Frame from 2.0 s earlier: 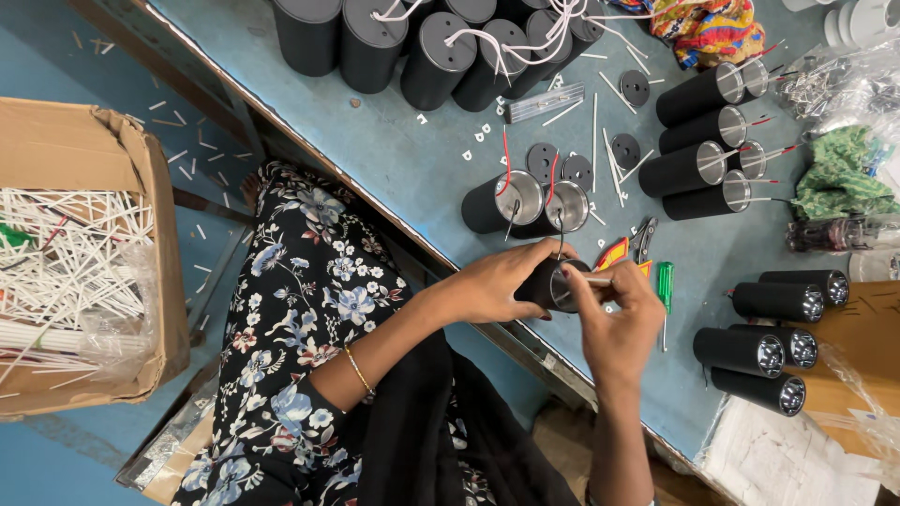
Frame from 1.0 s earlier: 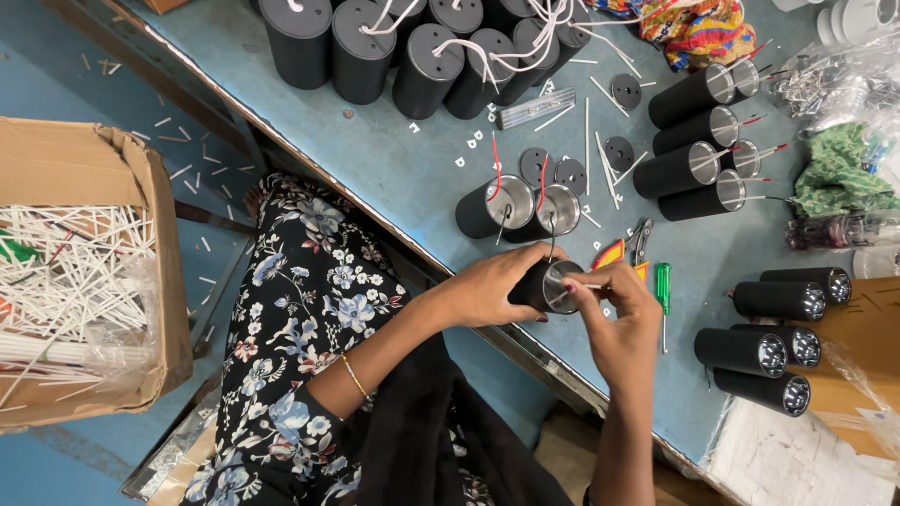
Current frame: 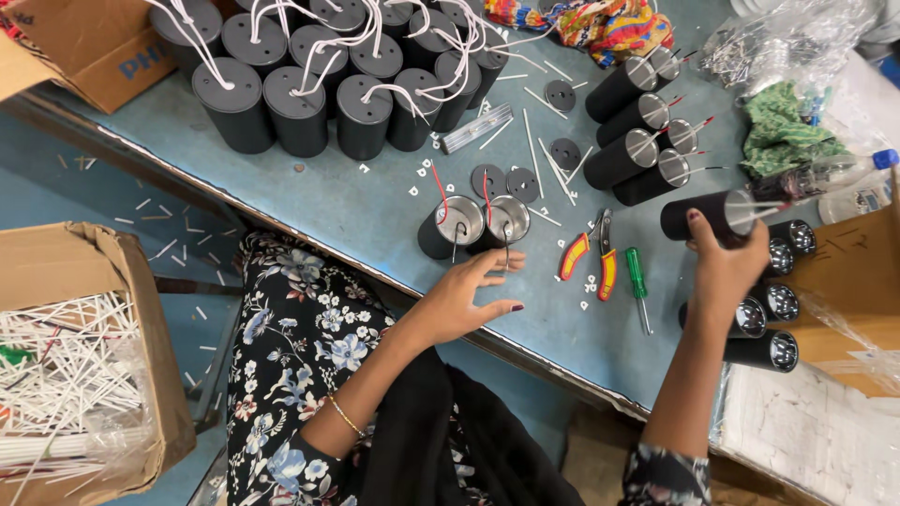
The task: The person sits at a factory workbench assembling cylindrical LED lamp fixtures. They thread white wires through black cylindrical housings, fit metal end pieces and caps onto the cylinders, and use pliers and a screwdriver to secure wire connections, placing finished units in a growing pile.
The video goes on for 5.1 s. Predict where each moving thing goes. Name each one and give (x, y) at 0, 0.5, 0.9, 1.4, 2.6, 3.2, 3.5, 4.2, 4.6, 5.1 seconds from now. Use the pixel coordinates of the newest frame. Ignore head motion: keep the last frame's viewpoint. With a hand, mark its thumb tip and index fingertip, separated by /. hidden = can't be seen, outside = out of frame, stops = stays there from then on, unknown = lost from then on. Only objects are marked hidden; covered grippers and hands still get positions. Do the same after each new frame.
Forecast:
black cylindrical lamp housing: (709, 218) (676, 193) stops
black cylindrical lamp housing: (499, 222) (499, 222) (499, 222) (504, 222) (519, 274) stops
red and yellow pliers: (592, 254) (592, 254) (592, 254) (592, 254) (592, 254) (597, 254) (622, 271) (624, 356) stops
thin white wire sleeve: (579, 166) (579, 166) (580, 161) (602, 193) (603, 323) (572, 313) (577, 312) stops
left hand: (519, 308)/(522, 254) (508, 298)/(523, 273) (508, 296)/(523, 270) (513, 257)/(510, 240) (600, 333)/(597, 325) (569, 320)/(572, 323) (575, 317)/(578, 324) (584, 297)/(593, 323) stops
right hand: (689, 211)/(721, 203) (677, 193)/(714, 174) (581, 179)/(589, 180) (616, 222)/(609, 227) (605, 293)/(625, 272) (576, 267)/(615, 245) (634, 281)/(617, 251) (619, 353)/(597, 337) (617, 402)/(595, 337) (615, 353)/(585, 339)

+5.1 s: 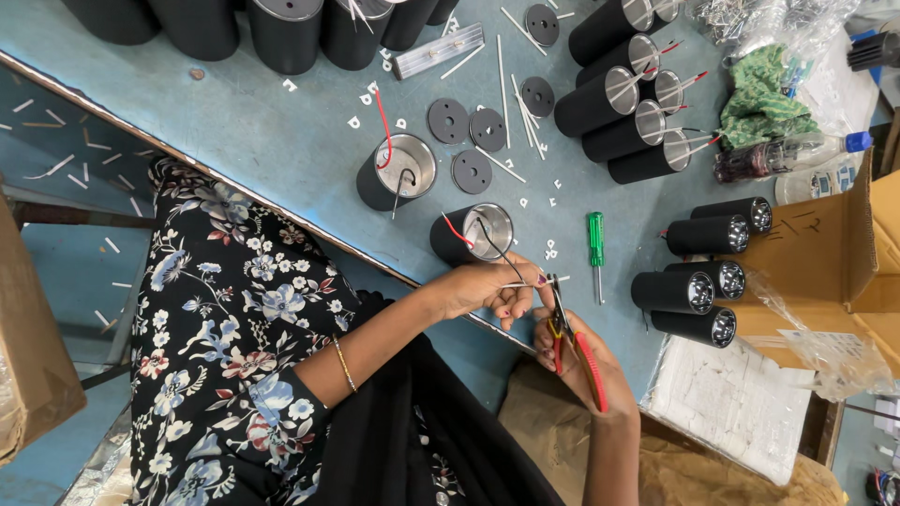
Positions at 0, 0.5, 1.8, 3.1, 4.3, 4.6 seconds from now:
thin white wire sleeve: (536, 282) (536, 283) (536, 296) (547, 294) (546, 301) (542, 302)
left hand: (539, 272)/(545, 302) (539, 273)/(543, 304) (537, 290)/(532, 318) (542, 293)/(545, 305) stops
right hand: (568, 336)/(537, 314) (615, 328)/(536, 317) (615, 356)/(537, 322) (577, 351)/(536, 318) (628, 368)/(531, 314) (576, 364)/(533, 315)

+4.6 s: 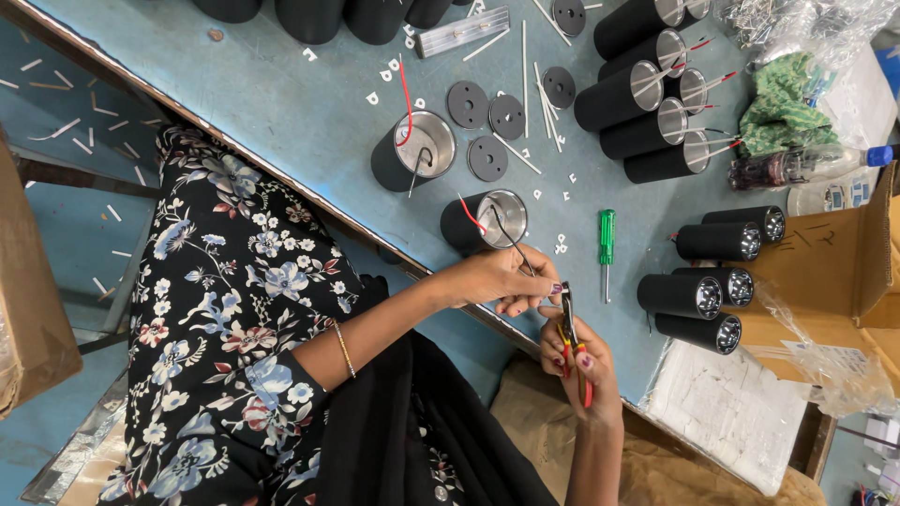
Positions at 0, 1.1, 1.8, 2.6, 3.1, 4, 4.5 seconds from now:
red and yellow pliers: (574, 344) (586, 267) (556, 283) stops
thin white wire sleeve: (554, 292) (562, 295) (631, 292) (609, 234) (602, 239) (582, 237) (529, 228)
left hand: (555, 287)/(551, 300) (552, 294)/(563, 304) (560, 313)/(589, 265) (517, 224)/(521, 218) (511, 223)/(517, 219) (500, 255)/(485, 211) (504, 271)/(481, 223)
right hand: (585, 356)/(542, 307) (578, 294)/(602, 261) (607, 302)/(595, 282) (581, 235)/(586, 216) (577, 235)/(580, 223) (553, 233)/(556, 216) (508, 229)/(516, 222)

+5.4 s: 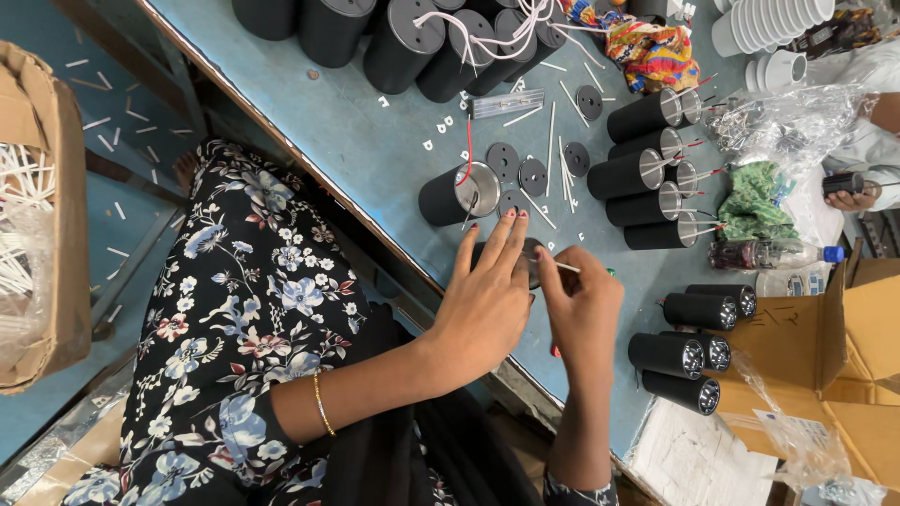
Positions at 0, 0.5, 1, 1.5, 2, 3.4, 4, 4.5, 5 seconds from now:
black cylindrical lamp housing: (508, 263) (510, 262) (512, 260) (515, 237) (513, 227) (537, 255) (531, 257) (517, 256) (512, 258)
thin white wire sleeve: (560, 264) (542, 263) (537, 265) (541, 256) (545, 247) (545, 247) (545, 247) hidden hidden
thin white wire sleeve: (574, 104) (574, 104) (574, 104) (574, 104) (568, 89) (593, 341) (603, 262) (611, 248) (601, 253)
left hand: (525, 295)/(517, 256) (513, 293)/(512, 249) (514, 289)/(515, 242) (510, 292)/(499, 223) (513, 258)/(523, 205) (542, 270)/(549, 255) (528, 275)/(539, 257) (522, 271)/(543, 248) (522, 269)/(541, 249)
right hand: (539, 258)/(553, 273) (543, 263)/(554, 263) (539, 266)/(541, 258) (530, 262)/(534, 246) (565, 79)/(567, 55) (573, 344)/(571, 337) (582, 269)/(578, 256) (584, 253)/(589, 244) (571, 253)/(576, 251)

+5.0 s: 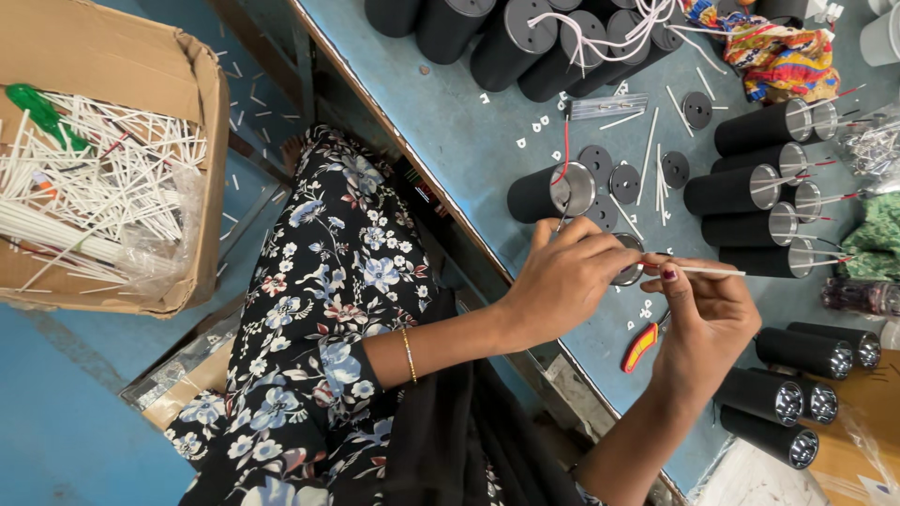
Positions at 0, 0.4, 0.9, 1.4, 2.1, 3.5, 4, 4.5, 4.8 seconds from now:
black cylindrical lamp housing: (606, 260) (604, 262) (603, 263) (606, 266) (620, 268) (615, 279) (614, 286) (606, 302) (618, 311)
thin white wire sleeve: (695, 270) (682, 272) (681, 259) (684, 268) (683, 268) (663, 288) (660, 295) (657, 303) (659, 327)
left hand: (612, 273)/(636, 255) (613, 272)/(628, 260) (615, 273)/(615, 268) (620, 268)/(617, 265) (617, 278)/(624, 264) (637, 282)/(630, 265) (654, 267)/(654, 257) (630, 296)/(646, 285) (636, 291)/(646, 277)
right hand: (667, 263)/(673, 262) (654, 271)/(656, 257) (646, 262)/(651, 260) (663, 265)/(663, 260) (676, 271)/(672, 262) (648, 293)/(651, 278) (625, 321)/(621, 308) (658, 350)/(642, 345) (654, 336)/(651, 321)

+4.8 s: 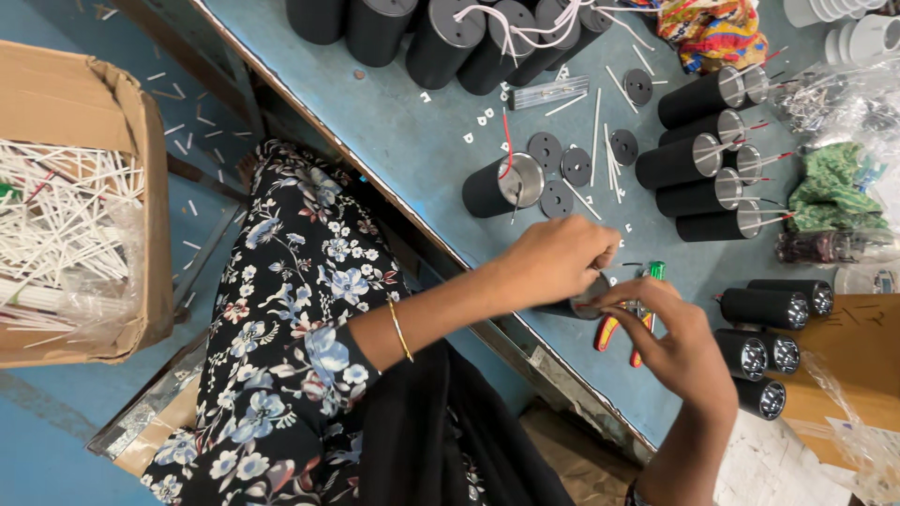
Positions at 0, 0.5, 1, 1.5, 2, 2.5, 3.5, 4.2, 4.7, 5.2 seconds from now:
black cylindrical lamp housing: (575, 295) (589, 288) (595, 286) (595, 287) (599, 283) (595, 286) stops
thin white wire sleeve: (613, 306) (642, 299) (641, 285) (648, 280) (654, 285) (658, 300) (652, 315) (645, 309) stops
left hand: (590, 273)/(598, 258) (601, 279)/(600, 264) (606, 278)/(604, 265) (606, 276)/(604, 266) (617, 312)/(610, 288) (603, 322)/(608, 297) (609, 322)/(602, 302) (601, 322)/(588, 302) (603, 323)/(591, 294) (606, 321)/(589, 292)
right hand: (611, 315)/(607, 301) (629, 301)/(625, 287) (622, 290)/(623, 286) (630, 288)/(636, 291) (638, 293)/(636, 284) (643, 298)/(642, 295) (642, 314)/(643, 304) (632, 310)/(626, 296) (627, 295)/(637, 318) (634, 300)/(631, 297)

